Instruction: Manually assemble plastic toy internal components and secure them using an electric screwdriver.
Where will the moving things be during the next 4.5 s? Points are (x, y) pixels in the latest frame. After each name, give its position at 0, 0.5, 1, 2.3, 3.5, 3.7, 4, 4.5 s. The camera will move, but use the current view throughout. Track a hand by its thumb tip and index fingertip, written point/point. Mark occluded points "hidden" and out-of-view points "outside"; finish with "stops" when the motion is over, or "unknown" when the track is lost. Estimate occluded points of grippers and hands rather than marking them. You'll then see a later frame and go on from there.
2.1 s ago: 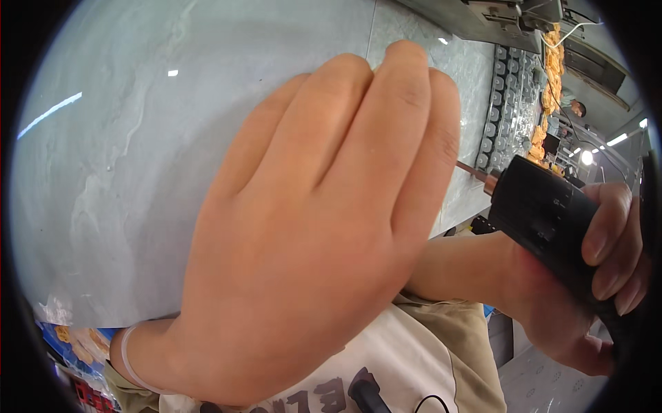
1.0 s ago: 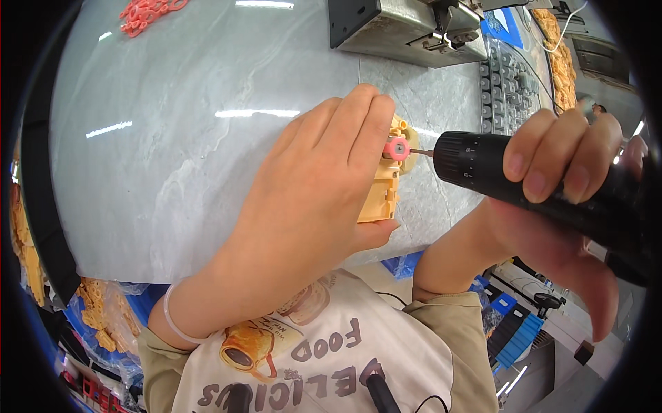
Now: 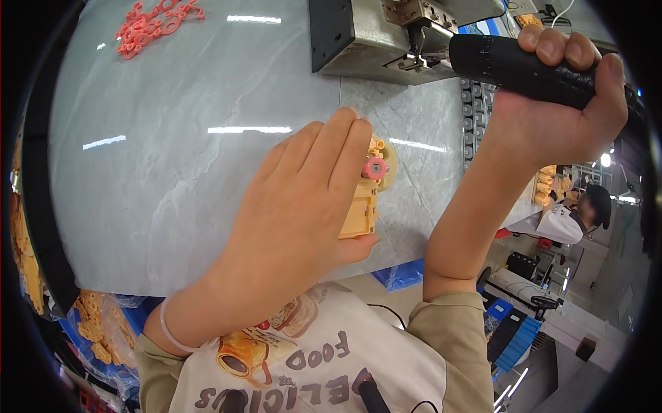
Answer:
yellow toy housing with pink bracket: (363, 194) (363, 195) (360, 194) (356, 148) (356, 148) (356, 148) (356, 148) (357, 190)
small metal screw: hidden hidden hidden (428, 238) (404, 243) (400, 239) (392, 234) hidden
left hand: (357, 231)/(371, 122) (353, 233)/(372, 123) (352, 234)/(369, 125) (400, 248)/(428, 213) (382, 250)/(399, 233) (378, 244)/(395, 226) (369, 237)/(386, 219) (360, 244)/(371, 125)
right hand: (608, 79)/(597, 70) (609, 77)/(599, 64) (604, 57)/(585, 51) unknown

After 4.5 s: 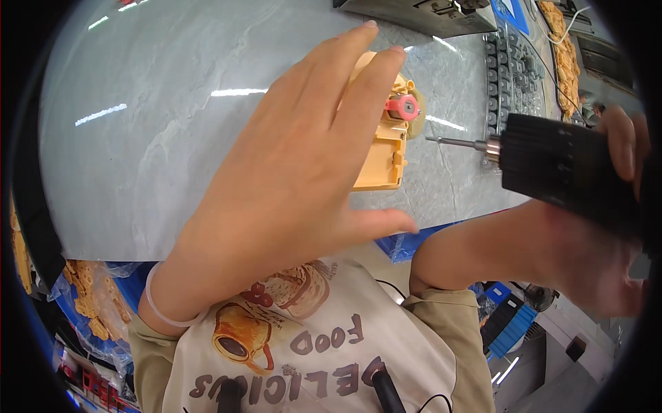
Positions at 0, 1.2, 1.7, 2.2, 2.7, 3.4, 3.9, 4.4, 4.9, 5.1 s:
black electric screwdriver: hidden hidden hidden hidden (533, 125) (561, 146) (553, 115) (548, 104) (542, 86) (541, 85)
yellow toy housing with pink bracket: (383, 134) (395, 147) (392, 145) (390, 144) (388, 142) (375, 129) (357, 132) (278, 148) (269, 178) (265, 202)
left hand: (380, 202)/(404, 59) (384, 186)/(413, 59) unknown

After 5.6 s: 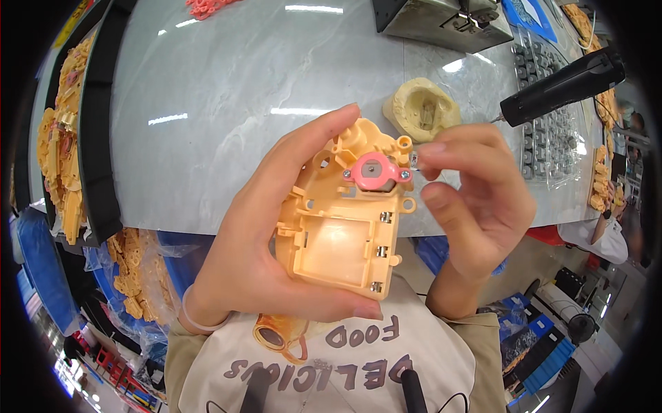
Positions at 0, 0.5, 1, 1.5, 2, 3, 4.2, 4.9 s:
yellow toy housing with pink bracket: (344, 212) (121, 187) (77, 171) (85, 162) (85, 162) hidden hidden hidden
yellow toy housing: hidden hidden hidden hidden hidden (184, 235) (412, 104) (422, 104)
left hand: (363, 324)/(342, 108) (200, 265)/(94, 104) (97, 185)/(64, 148) (69, 195)/(54, 169) (132, 237)/(119, 236) (185, 268)/(173, 273) (388, 125)/(429, 63) (412, 125)/(437, 60)
right hand: (424, 189)/(430, 152) (439, 191)/(445, 161) (405, 160)/(403, 150) (410, 154)/(405, 142) (418, 139)/(407, 128) (246, 327)/(247, 165) (458, 120)/(463, 99) (457, 116)/(463, 86)

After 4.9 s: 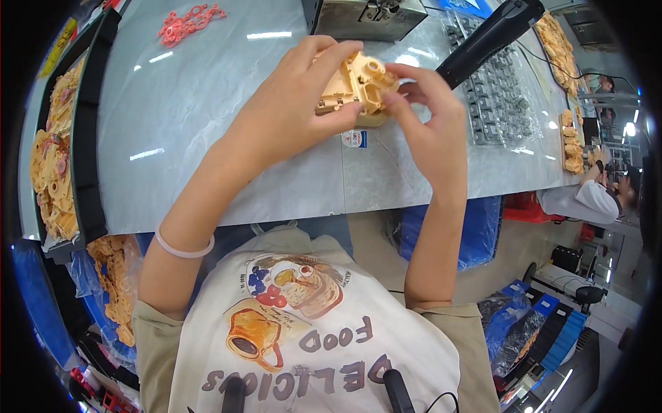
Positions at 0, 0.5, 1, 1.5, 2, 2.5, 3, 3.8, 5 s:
yellow toy housing: (355, 87) (342, 94) (338, 115) (335, 121) (353, 128) (341, 129) (338, 126) (344, 121) (365, 138)
left hand: (349, 105)/(360, 47) (332, 120)/(346, 53) (332, 156)/(319, 89) (351, 180)/(337, 67) (349, 169)/(363, 82) (342, 171)/(348, 85) (347, 173)/(347, 80) (352, 170)/(350, 70) (368, 165)/(354, 80)
right hand: (389, 90)/(389, 64) (380, 103)/(381, 77) (371, 92)/(354, 63) (360, 85)/(348, 64) (502, 128)/(496, 111) (532, 111)/(533, 104) (519, 109)/(527, 106) (417, 104)/(415, 82) (325, 76)/(333, 56)

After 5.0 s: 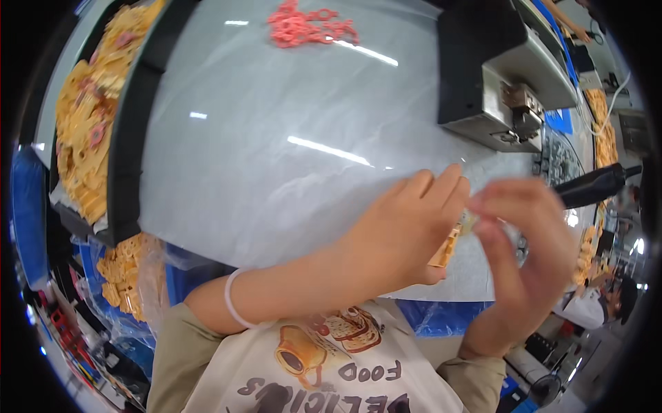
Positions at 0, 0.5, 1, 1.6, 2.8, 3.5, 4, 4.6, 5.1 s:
yellow toy housing: (447, 246) (457, 245) (445, 231) (434, 229) (437, 238) stops
pink ring bracket: hidden (356, 20) (502, 224) (473, 234) (452, 214) stops
left hand: (437, 264)/(461, 191) (439, 258)/(462, 180) (430, 263)/(465, 177) (415, 267)/(464, 179) (418, 264)/(470, 181) (430, 260)/(487, 187) (420, 260)/(470, 185) (421, 248)/(481, 186) (424, 257)/(470, 183)
right hand: (470, 225)/(482, 204) (358, 19)/(372, 15) (496, 222)/(505, 219) (453, 246)/(484, 231) (457, 222)/(468, 209) (462, 225)/(466, 212) (457, 227)/(467, 205) (466, 215)/(466, 201) (459, 220)/(467, 203)

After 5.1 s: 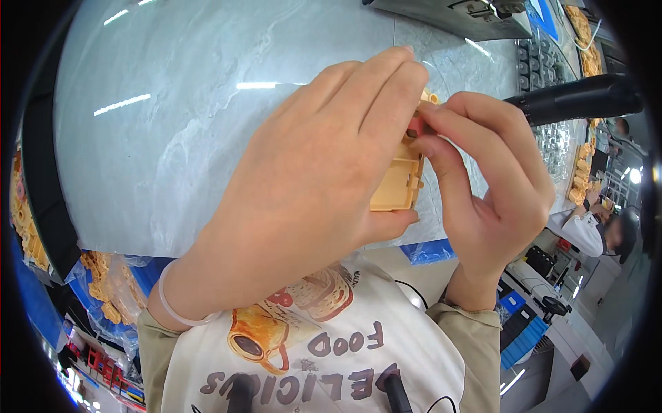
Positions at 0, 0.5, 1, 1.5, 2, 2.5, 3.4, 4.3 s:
black electric screwdriver: (574, 100) (574, 100) (574, 100) (574, 100) (574, 100) (574, 100) (574, 100) (596, 123)
yellow toy housing: (401, 167) (406, 169) (402, 167) (399, 152) (394, 147) (401, 158) (394, 148) (393, 147)
small grey motor: hidden hidden (429, 125) (426, 124) (422, 123) (418, 122) (415, 125) (404, 119)
pink ring bracket: (418, 125) (423, 125) (428, 125) (429, 133) (429, 131) (417, 122) (414, 124) (404, 119)
left hand: (384, 195)/(433, 79) (387, 191)/(436, 78) (383, 195)/(430, 77) (397, 212)/(458, 101) (397, 203)/(447, 105) (395, 139)/(416, 95) (388, 201)/(424, 68) (391, 202)/(407, 73)
right hand: (427, 137)/(434, 109) (427, 138)/(429, 119) (430, 140)/(441, 112) (431, 138)/(440, 121) (420, 165)/(433, 137) (442, 136)/(456, 111) (437, 138)/(452, 118) (563, 110)/(563, 83)

